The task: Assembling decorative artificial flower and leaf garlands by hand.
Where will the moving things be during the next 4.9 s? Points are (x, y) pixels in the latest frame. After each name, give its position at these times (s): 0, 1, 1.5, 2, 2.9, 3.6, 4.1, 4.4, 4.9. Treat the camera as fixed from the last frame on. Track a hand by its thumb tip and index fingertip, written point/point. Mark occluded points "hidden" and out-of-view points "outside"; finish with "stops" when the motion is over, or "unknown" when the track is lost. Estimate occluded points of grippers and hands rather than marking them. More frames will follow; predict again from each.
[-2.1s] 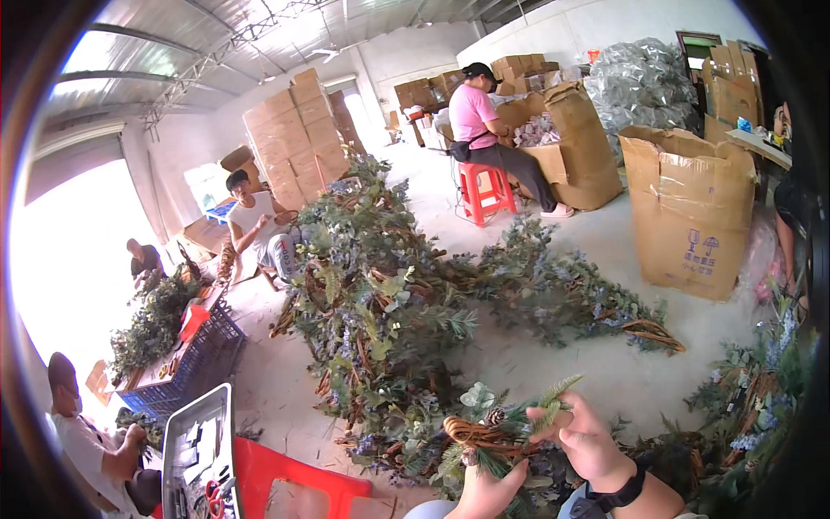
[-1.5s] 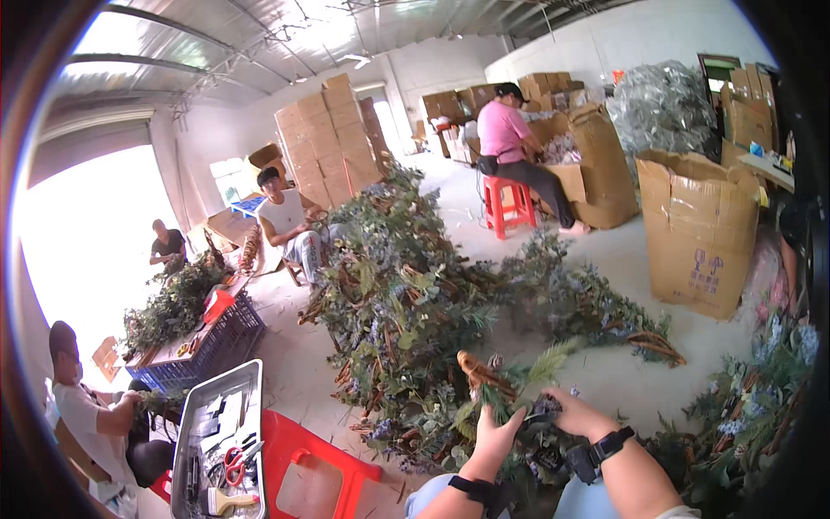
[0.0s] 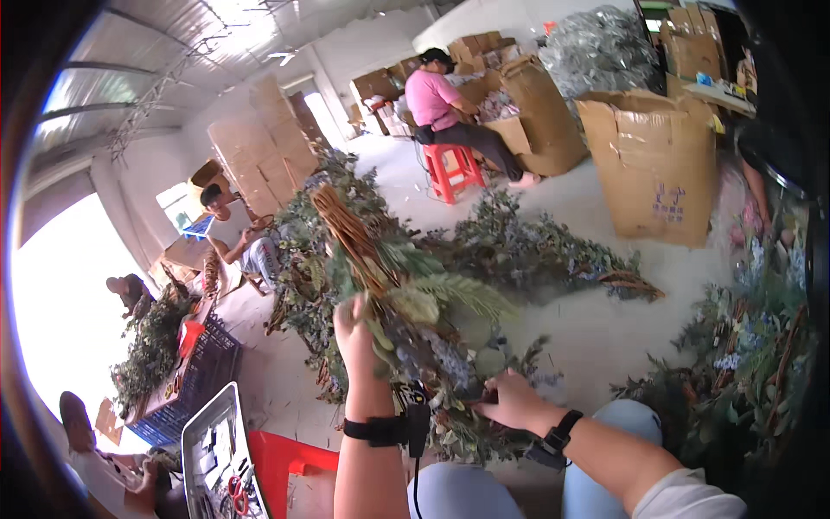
teardrop twig wreath with greenery and blue berries: (421, 331) (459, 296) (473, 321) (447, 304) (442, 302) (498, 305) (517, 308) (517, 314) (444, 333)
left hand: (369, 306)/(367, 295) (431, 381)/(423, 361) (482, 378)/(457, 366) (460, 365)/(459, 355) (453, 367)/(450, 363) (507, 366)/(495, 362) (526, 362)/(518, 355) (525, 363)/(519, 352) (451, 374)/(456, 367)
right hand: (483, 407)/(494, 392) (481, 407)/(481, 386) (479, 431)/(490, 400) (475, 435)/(486, 402) (513, 352)/(504, 344) (533, 341)/(522, 328) (544, 316)/(543, 321) (586, 268)/(573, 266) (475, 306)/(448, 279)

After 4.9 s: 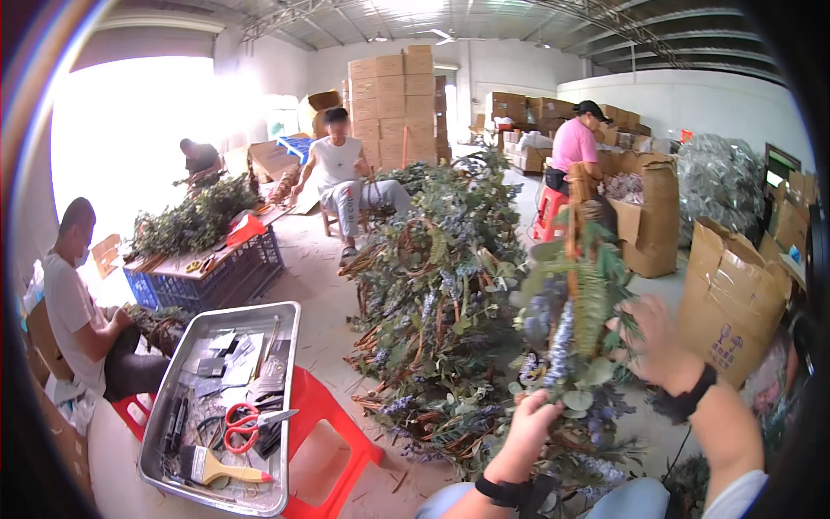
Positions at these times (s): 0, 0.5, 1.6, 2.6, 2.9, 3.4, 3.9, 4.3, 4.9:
teardrop twig wreath with greenery and blue berries: (571, 363) (533, 362) (539, 365) (551, 372) (549, 380) (548, 378) (553, 381) (591, 341) (563, 385)
left hand: (559, 402)/(564, 398) (506, 401)/(513, 391) (493, 372)/(490, 369) (497, 402)/(503, 410) (603, 420)/(597, 412) (545, 388)/(532, 367) (553, 457)/(566, 439) (578, 440)/(575, 419) (561, 425)/(561, 409)
right hand: (622, 350)/(623, 318) (570, 403)/(564, 393) (574, 412)/(579, 412) (573, 412)/(581, 412) (591, 422)/(584, 418) (576, 416)/(578, 419) (575, 423)/(577, 419) (619, 438)/(620, 432) (595, 517)/(588, 491)

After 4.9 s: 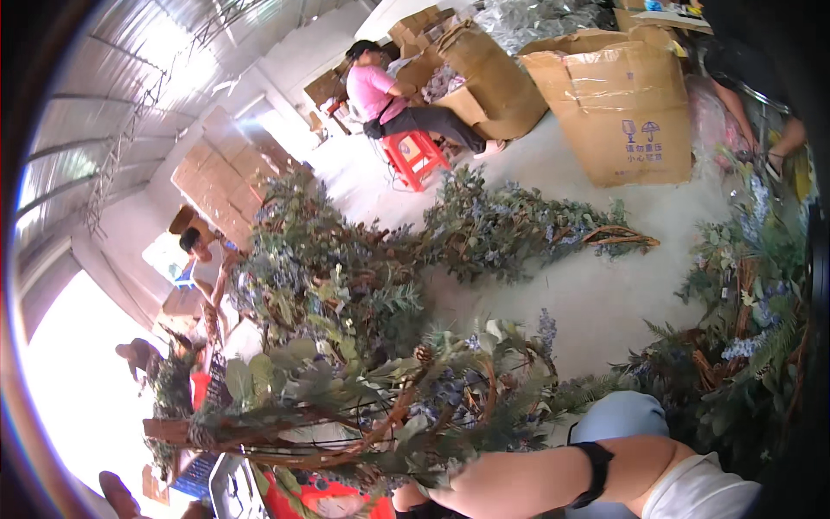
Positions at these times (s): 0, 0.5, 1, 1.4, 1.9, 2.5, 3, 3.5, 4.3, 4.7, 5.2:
teardrop twig wreath with greenery and blue berries: (370, 409) (361, 438) (364, 449) (371, 455) (393, 445) (367, 444) (374, 430) (385, 424) (393, 423) (400, 467) (434, 315)
left hand: (422, 425)/(420, 406) (412, 441)/(410, 426) (416, 441)/(415, 427) (420, 443)/(418, 429) (424, 434)/(423, 421) (407, 434)/(406, 423) (399, 439)/(397, 430) (402, 458)/(399, 450) (405, 459)/(403, 452) (403, 455)/(401, 448) (407, 424)/(405, 418)
right hand: outside/(444, 504) (445, 419)/(430, 405) (455, 430)/(447, 425) (454, 449)/(449, 448) (467, 412)/(455, 395) (459, 446)/(450, 444) (472, 430)/(466, 425) (456, 432)/(460, 422) (485, 457)/(466, 448) (468, 483)/(430, 462) (477, 411)/(478, 376)

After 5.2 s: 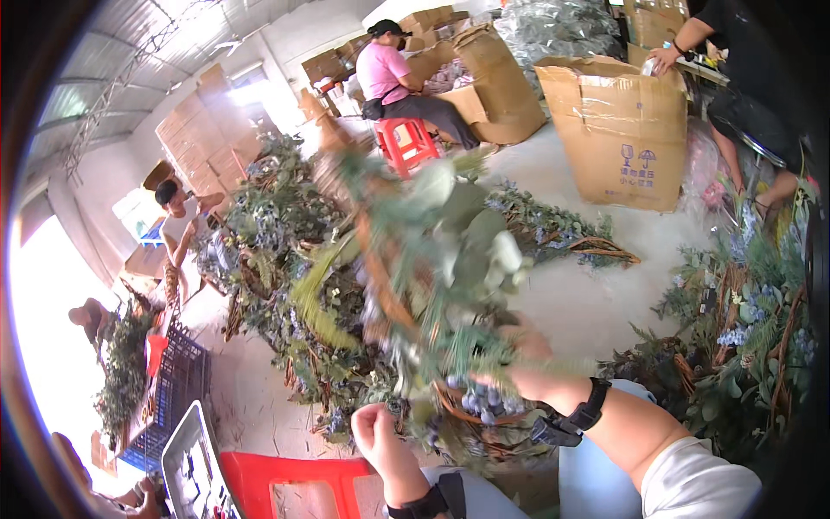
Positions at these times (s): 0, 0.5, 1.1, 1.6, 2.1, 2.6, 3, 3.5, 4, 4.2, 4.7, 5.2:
teardrop twig wreath with greenery and blue berries: (428, 292) (477, 267) (484, 260) (377, 307) (327, 362) (332, 371) (348, 351) (374, 328) (360, 337) (336, 355) stops
left hand: (388, 413)/(385, 406) (491, 431)/(480, 401) (480, 389)/(456, 360) (391, 420)/(400, 384) (345, 455)/(350, 415) (343, 445)/(351, 418) (353, 427)/(362, 409) (369, 412)/(373, 393) (378, 428)/(371, 396) (366, 429)/(365, 395) (373, 422)/(375, 395) (388, 431)/(379, 412)
right hand: (474, 387)/(470, 354) (519, 312)/(498, 308) (494, 353)/(475, 311) (442, 432)/(426, 388) (476, 398)/(481, 393) (459, 415)/(438, 398) (458, 410)/(447, 398) (477, 398)/(475, 391) (458, 404)/(448, 389) (447, 348)/(422, 351) (433, 349)/(407, 338) (413, 374)/(406, 363)

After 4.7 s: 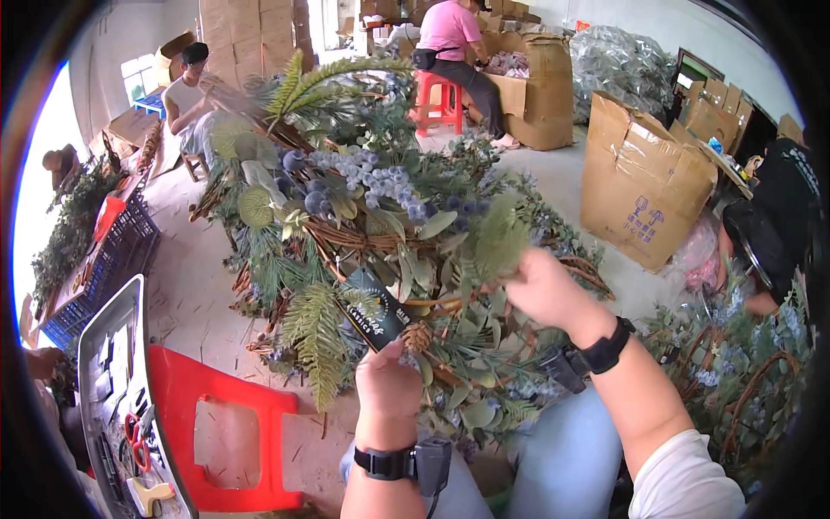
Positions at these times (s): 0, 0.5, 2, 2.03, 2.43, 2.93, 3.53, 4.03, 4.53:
teardrop twig wreath with greenery and blue berries: (389, 253) (392, 252) (362, 269) (364, 268) (364, 264) (391, 242) (379, 256) (384, 256) (375, 270)
left hand: (394, 344)/(404, 313) (399, 360)/(398, 334) (357, 351)/(350, 324) (361, 350)/(352, 322) (369, 351)/(354, 316) (407, 353)/(399, 326) (380, 357)/(371, 323) (376, 356)/(372, 318) (355, 353)/(355, 322)
right hand: (501, 286)/(477, 263) (474, 303)/(463, 289) (476, 394)/(475, 377) (475, 394)/(473, 378) (461, 395)/(462, 380) (481, 384)/(482, 387) (472, 403)/(453, 394) (473, 373)/(471, 345) (463, 393)/(462, 387)

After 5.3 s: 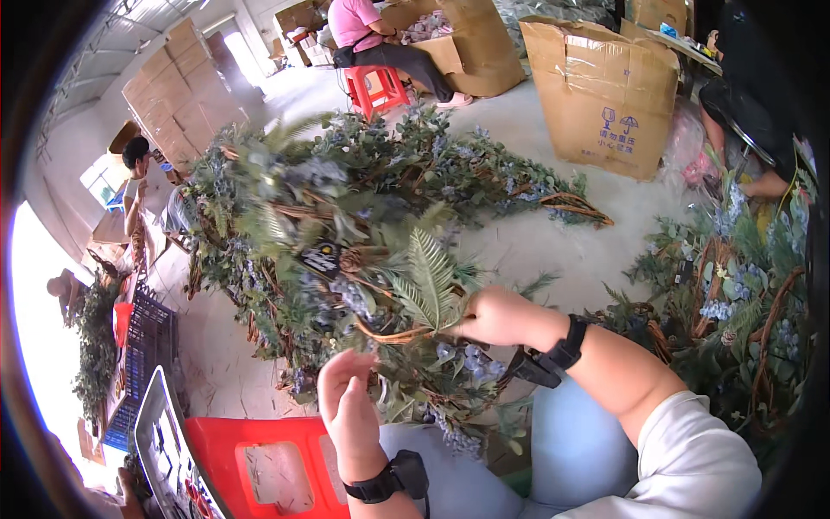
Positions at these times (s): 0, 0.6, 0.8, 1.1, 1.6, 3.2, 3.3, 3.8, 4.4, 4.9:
teardrop twig wreath with greenery and blue berries: (363, 253) (438, 329) (438, 330) (440, 331) (449, 330) (449, 324) (452, 321) (452, 310) (456, 313) (457, 304)
left hand: (353, 382)/(345, 354) (389, 368)/(396, 365) (378, 360)/(391, 354) (365, 342)/(400, 348) (421, 371)/(422, 381) (409, 336)/(418, 337) (417, 339)/(422, 336) (393, 303)/(417, 291) (425, 320)/(423, 281) (472, 342)/(469, 323)
right hand: (451, 338)/(466, 328) (474, 325)/(483, 324) (482, 325)/(490, 325) (487, 327)/(491, 327) (486, 331)/(489, 331) (492, 334)/(491, 332) (494, 333)/(492, 331) (479, 306)/(478, 302) (470, 312)/(463, 311) (451, 287)/(453, 302)

